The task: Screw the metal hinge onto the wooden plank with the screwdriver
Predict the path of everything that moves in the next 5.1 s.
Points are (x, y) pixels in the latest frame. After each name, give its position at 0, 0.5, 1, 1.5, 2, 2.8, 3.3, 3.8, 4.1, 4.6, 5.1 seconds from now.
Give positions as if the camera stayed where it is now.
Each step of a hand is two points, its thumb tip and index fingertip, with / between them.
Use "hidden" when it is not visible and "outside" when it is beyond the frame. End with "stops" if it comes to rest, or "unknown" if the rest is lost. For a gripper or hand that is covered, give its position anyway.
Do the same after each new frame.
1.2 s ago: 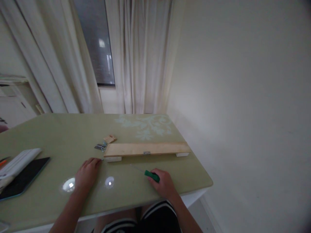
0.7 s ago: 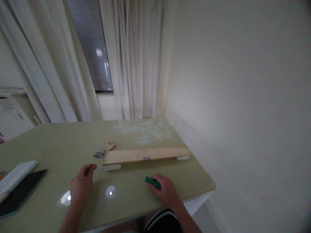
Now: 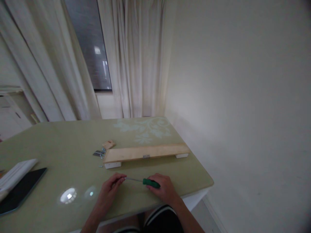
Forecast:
green-handled screwdriver: (145, 181) (144, 182) (145, 184) (152, 171) (163, 148) (149, 141) stops
small metal screw: (126, 178) (125, 178) (127, 181) (138, 160) (152, 150) (149, 153) hidden hidden hidden hidden hidden
left hand: (125, 178)/(126, 178) (123, 179)/(124, 179) (125, 181)/(127, 181) (136, 161)/(140, 160) (151, 150)/(152, 151) (149, 153)/(151, 153) (151, 154)/(150, 154) stops
right hand: (146, 187)/(146, 182) (146, 186)/(146, 184) (147, 188)/(146, 185) (153, 176)/(153, 173) (166, 151)/(168, 149) (151, 141)/(150, 138) (151, 141)/(151, 137) (153, 142)/(147, 138) (149, 141)/(147, 136) (149, 141)/(150, 137) (151, 144)/(153, 137)

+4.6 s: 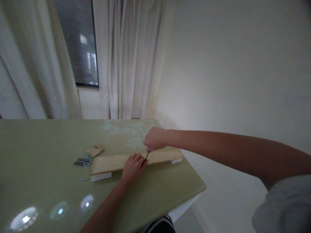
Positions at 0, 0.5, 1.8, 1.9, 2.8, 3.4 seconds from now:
right hand: (149, 150)/(148, 146) (150, 154)/(152, 145) (143, 145)/(148, 141) unknown

